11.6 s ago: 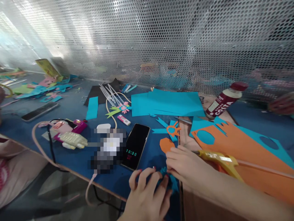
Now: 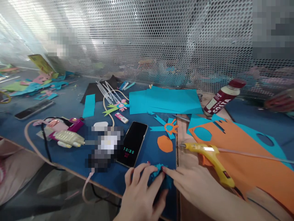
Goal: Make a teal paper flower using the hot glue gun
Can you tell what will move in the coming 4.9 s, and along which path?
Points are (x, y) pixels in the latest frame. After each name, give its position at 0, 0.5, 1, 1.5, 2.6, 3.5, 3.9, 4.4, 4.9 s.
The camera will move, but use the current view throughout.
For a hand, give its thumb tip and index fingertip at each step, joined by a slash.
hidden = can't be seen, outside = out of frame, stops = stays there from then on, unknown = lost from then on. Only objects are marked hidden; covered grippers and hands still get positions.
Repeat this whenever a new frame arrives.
teal paper flower: (162, 177) (163, 175) (165, 184) (167, 174) (166, 195) (168, 180) stops
left hand: (166, 187)/(166, 173) (158, 183)/(161, 181) (154, 169)/(156, 180) (160, 179)/(165, 179) outside/(163, 177) (176, 197)/(170, 174) (174, 193)/(170, 173) (174, 192)/(170, 175) (173, 190)/(170, 173)
right hand: (178, 176)/(164, 167) (188, 158)/(177, 149) (190, 185)/(183, 176) (182, 177)/(176, 170) (175, 186)/(167, 177) (181, 171)/(170, 166) (179, 172)/(169, 169) (180, 174)/(169, 170) (179, 172)/(168, 170)

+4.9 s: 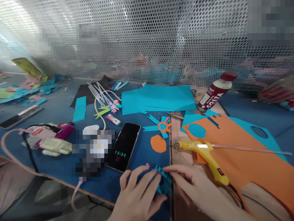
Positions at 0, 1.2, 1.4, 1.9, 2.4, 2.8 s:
teal paper flower: (162, 181) (158, 181) (157, 181) (159, 180) (158, 183) (158, 190)
left hand: (165, 192)/(162, 175) (164, 193)/(157, 179) (165, 193)/(151, 166) (164, 193)/(150, 160) (153, 189)/(154, 186) (152, 193)/(154, 198)
right hand: (172, 172)/(162, 170) (161, 167)/(157, 166) (161, 167)/(155, 158) (165, 173)/(160, 171) (171, 190)/(158, 183) (175, 217)/(156, 198)

